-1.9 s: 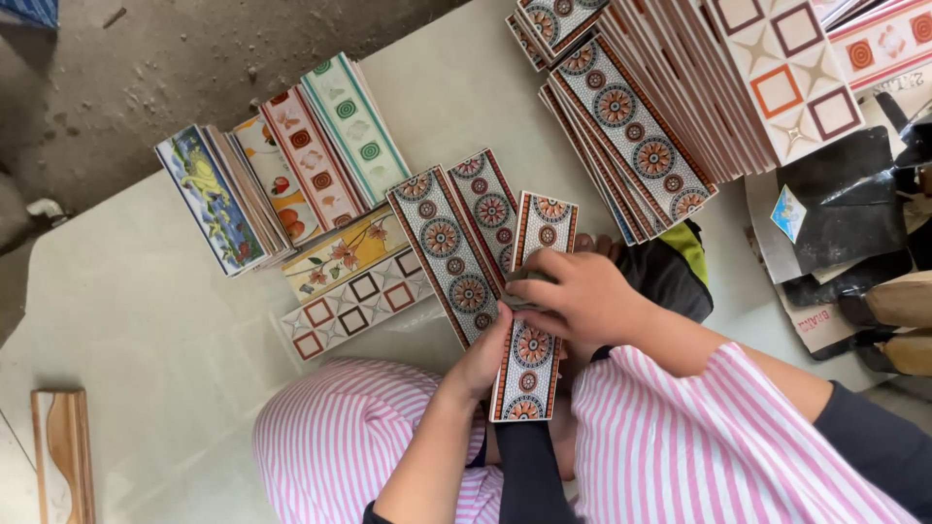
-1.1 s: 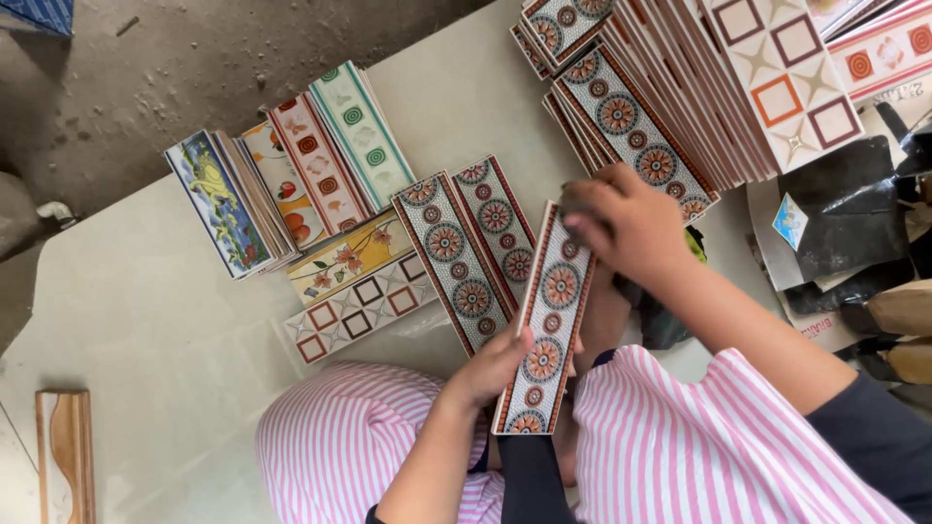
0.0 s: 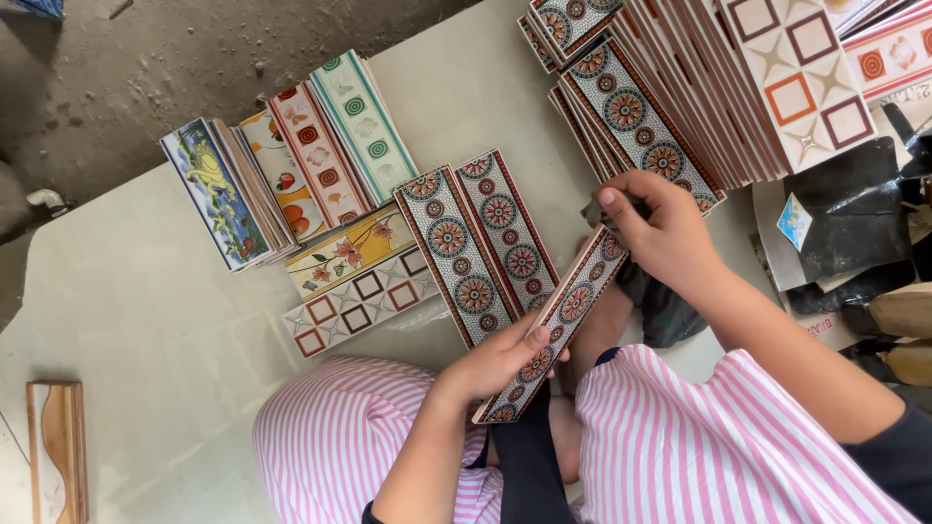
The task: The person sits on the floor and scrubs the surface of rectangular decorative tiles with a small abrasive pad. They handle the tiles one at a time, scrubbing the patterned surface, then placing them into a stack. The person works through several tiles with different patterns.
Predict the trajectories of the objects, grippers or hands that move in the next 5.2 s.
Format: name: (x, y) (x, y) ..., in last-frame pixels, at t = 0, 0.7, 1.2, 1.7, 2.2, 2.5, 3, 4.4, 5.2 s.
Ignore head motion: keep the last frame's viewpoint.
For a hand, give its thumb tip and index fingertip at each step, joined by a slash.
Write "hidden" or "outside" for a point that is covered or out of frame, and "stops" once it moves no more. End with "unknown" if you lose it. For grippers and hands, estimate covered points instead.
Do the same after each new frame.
orange medallion border tile: (556, 323) (549, 309) (541, 305) (540, 314) (525, 293) (513, 294) (472, 280) (457, 279) (477, 281)
gray abrasive pad: (606, 208) (521, 258) (564, 196) (565, 185) (509, 300) (500, 298) (515, 358) (527, 345) (591, 298)
left hand: (557, 325)/(571, 301) (529, 309)/(569, 294) (496, 312)/(555, 289) (487, 317)/(575, 319) (490, 294)/(530, 283) (488, 314)/(518, 276) (428, 303)/(498, 261) (412, 301)/(479, 254) (421, 291)/(511, 268)
right hand: (607, 186)/(599, 192) (517, 312)/(514, 305) (550, 246)/(564, 212) (569, 228)/(555, 196) (526, 345)/(520, 321) (514, 347)/(516, 311) (529, 410)/(525, 377) (527, 394)/(525, 354) (587, 317)/(579, 285)

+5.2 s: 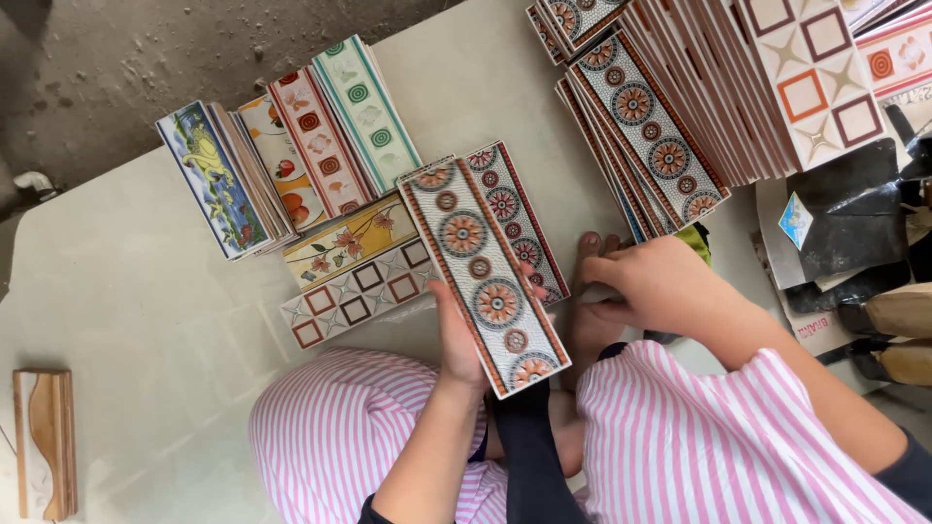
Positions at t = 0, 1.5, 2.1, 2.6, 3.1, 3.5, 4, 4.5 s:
orange medallion border tile: (482, 272) (546, 289) (545, 290) (566, 300) (502, 268) (546, 287) (570, 314) (573, 317)
gray abrasive pad: (597, 291) (585, 254) (558, 282) (609, 244) (544, 352) (550, 342) (588, 253) (633, 235)
left hand: (425, 281)/(517, 259) (512, 305)/(562, 289) (512, 288)/(555, 288) (521, 291)/(549, 279) (469, 271)/(527, 258) (500, 277)/(563, 281) (531, 311)/(580, 311) (580, 329)/(590, 317)
right hand: (593, 311)/(586, 278) (571, 266)/(587, 242) (540, 313)/(564, 288) (591, 225)/(607, 217) (537, 392)/(548, 357) (532, 372)/(543, 338) (566, 258)/(590, 242) (625, 207)/(634, 211)

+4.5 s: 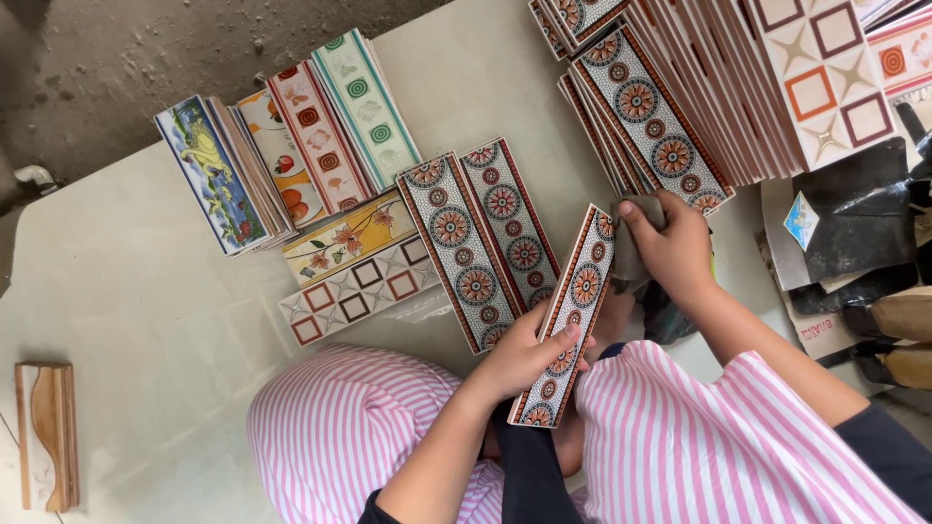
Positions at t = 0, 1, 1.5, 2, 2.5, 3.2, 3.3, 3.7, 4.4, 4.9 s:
orange medallion border tile: (572, 316) (498, 262) (534, 229) (466, 255) stops
orange medallion border tile: (654, 128) (654, 128) (654, 128) (654, 128) (654, 128) (654, 128) (654, 128) (654, 128) (651, 130) (485, 254)
gray abrasive pad: (635, 233) (592, 326) (605, 294) (548, 311) (552, 333) (629, 235) (637, 238) (634, 248) (646, 232) (557, 339)
left hand: (579, 328)/(590, 316) (508, 275)/(491, 239) (522, 273)/(492, 244) (469, 282)/(435, 259) (456, 284)/(407, 255) (529, 288)/(513, 247) (531, 293)/(514, 254) (525, 294)/(516, 253) (527, 293)/(516, 254) (505, 304)/(486, 248)
right hand: (627, 204)/(637, 208) (554, 321)/(542, 317) (580, 290)/(574, 281) (517, 298)/(508, 288) (526, 333)/(513, 294) (630, 191)/(687, 149) (637, 181)/(698, 152) (628, 206)/(694, 144) (634, 199)/(705, 205) (523, 338)/(549, 274)

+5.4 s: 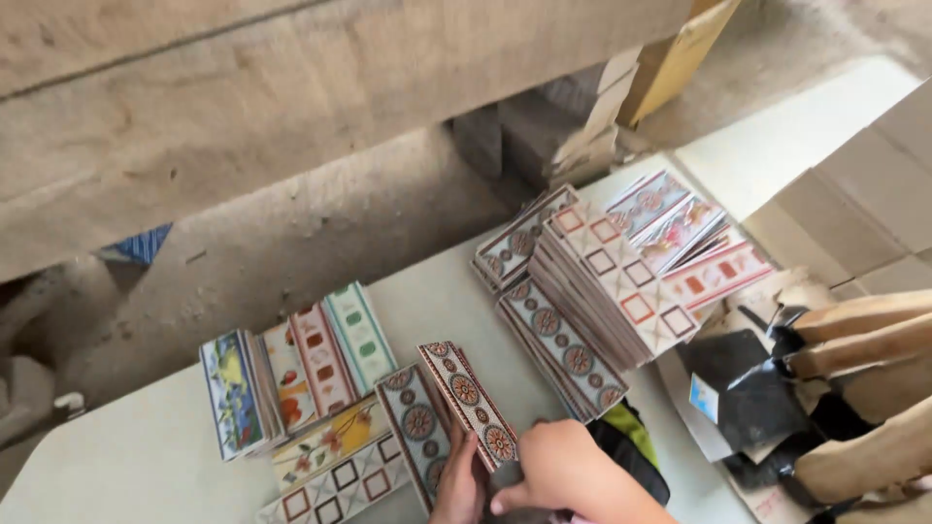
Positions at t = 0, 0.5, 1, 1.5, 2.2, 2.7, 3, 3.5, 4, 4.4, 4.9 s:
orange medallion border tile: (479, 415) (553, 376) (563, 368) (576, 382) (562, 391) (592, 403) (605, 425) (575, 435) (598, 439) (587, 440) (587, 427)
gray abrasive pad: (511, 483) (609, 421) (577, 418) (578, 405) (568, 421) (593, 413) (653, 330) (604, 352) (639, 355) (571, 430) (572, 450)
left hand: (470, 433)/(459, 407) (524, 371)/(580, 372) (538, 357)/(570, 357) (537, 381)/(561, 374) (529, 378)/(536, 382) (572, 394)/(579, 370) (586, 418)/(597, 388) (556, 422)/(574, 415) (587, 439)/(598, 408) (565, 440)/(580, 419) (566, 438)/(580, 398)
right hand: (491, 512)/(531, 460) (645, 404)/(616, 400) (561, 463)/(562, 440) (553, 410)/(581, 393) (554, 439)/(574, 430) (582, 415)/(597, 412) (650, 322)/(651, 319) (591, 342)/(600, 340) (637, 343)/(639, 347) (564, 434)/(568, 419) (560, 447)/(562, 434)

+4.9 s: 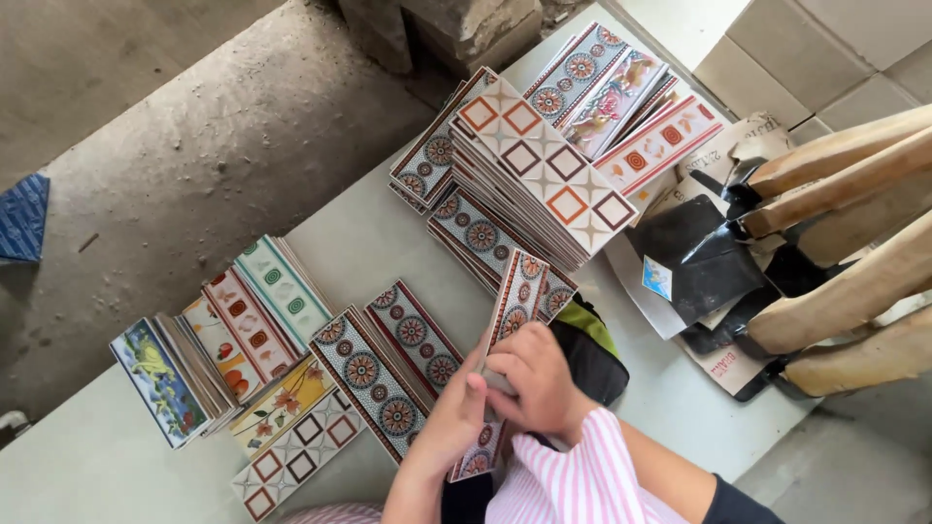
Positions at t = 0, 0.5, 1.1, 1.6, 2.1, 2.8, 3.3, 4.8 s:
orange medallion border tile: (498, 365) (476, 338) (432, 336) (421, 336) (436, 342) (473, 374) (379, 348) (482, 392)
gray abrasive pad: (498, 383) (472, 392) (445, 435) (434, 409) (431, 380) (472, 287) (445, 430) (478, 344)
left hand: (474, 382)/(508, 323) (436, 336)/(476, 305) (390, 345)/(448, 320) (381, 345)/(439, 316) (391, 348)/(459, 323) (442, 392)/(471, 326) (352, 361)/(393, 325) (480, 399)/(483, 358)
right hand: (483, 383)/(488, 368) (460, 407)/(463, 383) (440, 450)/(443, 422) (417, 420)/(422, 393) (410, 397)/(419, 368) (454, 287)/(465, 276) (435, 450)/(455, 428) (461, 350)/(477, 339)

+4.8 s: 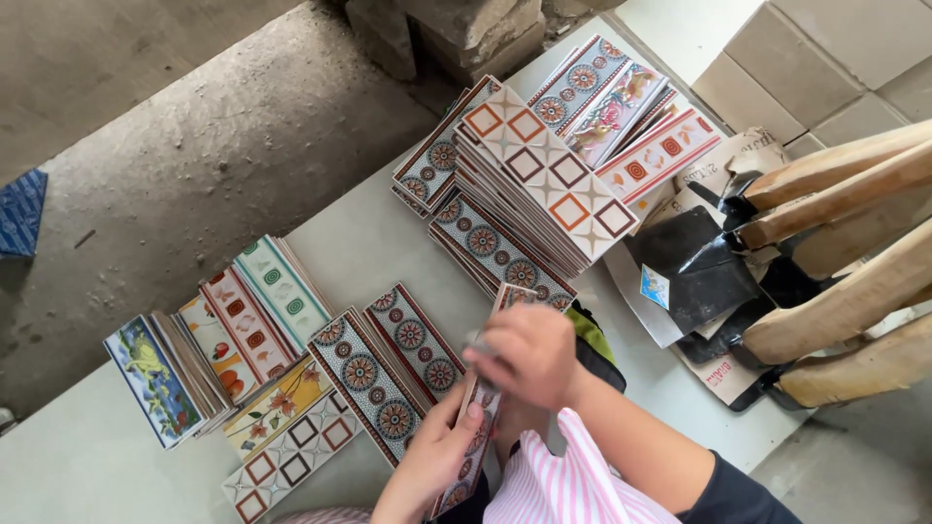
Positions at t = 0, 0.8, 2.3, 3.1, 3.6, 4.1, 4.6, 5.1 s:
orange medallion border tile: (482, 399) (446, 373) (362, 411) (372, 402) stops
gray abrasive pad: (482, 349) (461, 392) (455, 459) (462, 453) (461, 449) (458, 447) (523, 337) (540, 365)
left hand: (481, 405)/(484, 365) (433, 378)/(449, 350) (340, 432)/(326, 398) (357, 415)/(330, 396) (356, 411)/(327, 389) (351, 415)/(327, 396) (416, 382)/(385, 344) (510, 339)/(489, 322)
right hand: (465, 355)/(481, 345) (453, 404)/(457, 389) (417, 457)/(418, 433) (430, 437)/(431, 416) (431, 439)/(432, 420) (430, 437)/(425, 417) (507, 327)/(516, 305) (530, 327)/(527, 299)

